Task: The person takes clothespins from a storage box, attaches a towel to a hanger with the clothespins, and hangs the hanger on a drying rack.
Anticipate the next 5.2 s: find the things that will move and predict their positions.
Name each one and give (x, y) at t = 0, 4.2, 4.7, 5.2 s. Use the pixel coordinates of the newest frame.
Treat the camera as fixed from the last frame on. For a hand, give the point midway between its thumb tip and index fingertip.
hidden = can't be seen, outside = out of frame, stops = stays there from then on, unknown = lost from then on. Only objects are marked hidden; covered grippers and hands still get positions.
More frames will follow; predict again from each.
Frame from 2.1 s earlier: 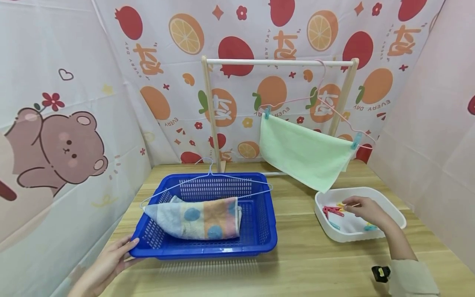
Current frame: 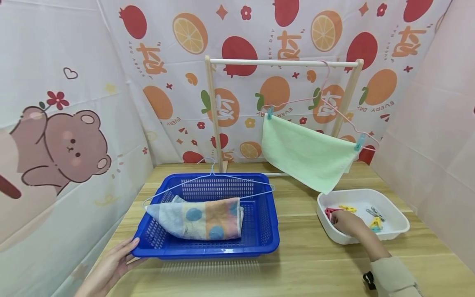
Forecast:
right hand: (323, 225) (331, 202) stops

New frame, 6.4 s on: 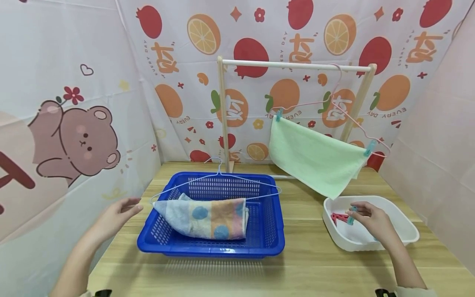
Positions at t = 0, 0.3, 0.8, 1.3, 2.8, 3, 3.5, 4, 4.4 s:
light blue wire hanger: (219, 174) (219, 174) (219, 174) (219, 174) (221, 160) (222, 160) (225, 157) (224, 150) (224, 142)
pastel towel with blue dots: (208, 218) (208, 218) (208, 218) (208, 218) (209, 217) (209, 217) (210, 213) (210, 207) (210, 199)
left hand: (128, 204) (138, 193) (144, 196) (144, 198) (145, 184) (149, 182) (148, 175) (141, 173) (139, 166)

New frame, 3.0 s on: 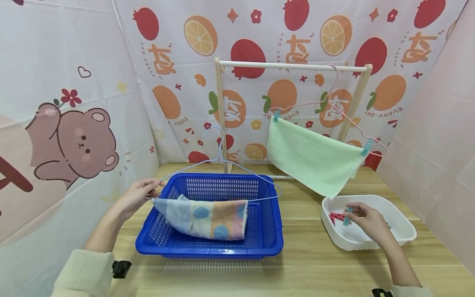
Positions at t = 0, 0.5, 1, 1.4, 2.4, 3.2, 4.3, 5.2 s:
light blue wire hanger: (220, 161) (223, 158) (222, 151) (222, 143) (227, 129) (231, 130) (241, 130) (232, 122)
pastel towel with blue dots: (208, 218) (209, 214) (208, 207) (208, 200) (207, 194) (208, 199) (209, 198) (217, 197)
left hand: (147, 184) (146, 176) (140, 174) (137, 167) (136, 154) (136, 151) (141, 143) (136, 146)

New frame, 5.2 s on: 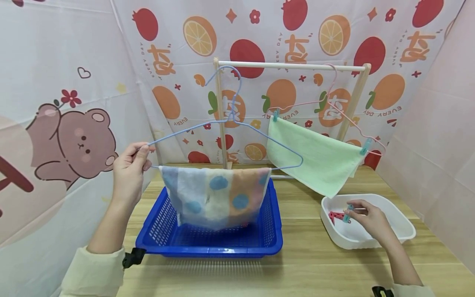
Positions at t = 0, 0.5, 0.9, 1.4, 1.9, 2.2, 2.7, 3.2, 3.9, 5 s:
light blue wire hanger: (231, 121) (225, 116) (224, 112) (226, 113) (227, 114) stops
teal clothespin: (347, 213) (344, 206) (336, 196) (326, 185) (312, 184) (306, 182) (299, 176) (291, 169) (284, 161) (281, 159)
right hand: (335, 207) (333, 199) (325, 191) (315, 182) (300, 180) (295, 179) (287, 172) (282, 164) (277, 156) (273, 154)

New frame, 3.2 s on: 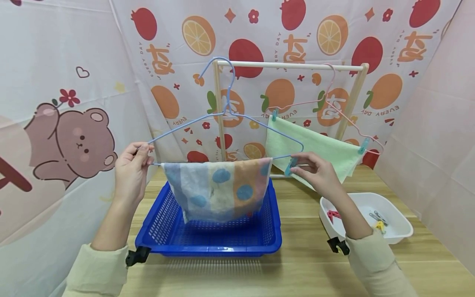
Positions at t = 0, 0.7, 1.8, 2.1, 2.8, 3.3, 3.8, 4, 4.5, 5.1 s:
teal clothespin: (290, 167) (283, 159) (280, 158) (277, 157) stops
right hand: (281, 163) (276, 155) (272, 153) (271, 152) (265, 154) (262, 155) (262, 155) (264, 155) (268, 155) (297, 164)

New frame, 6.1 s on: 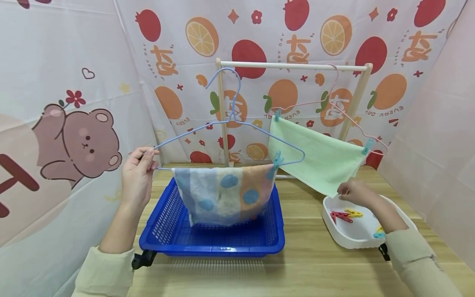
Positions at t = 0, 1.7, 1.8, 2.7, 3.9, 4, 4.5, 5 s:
right hand: (327, 198) (337, 217) unknown

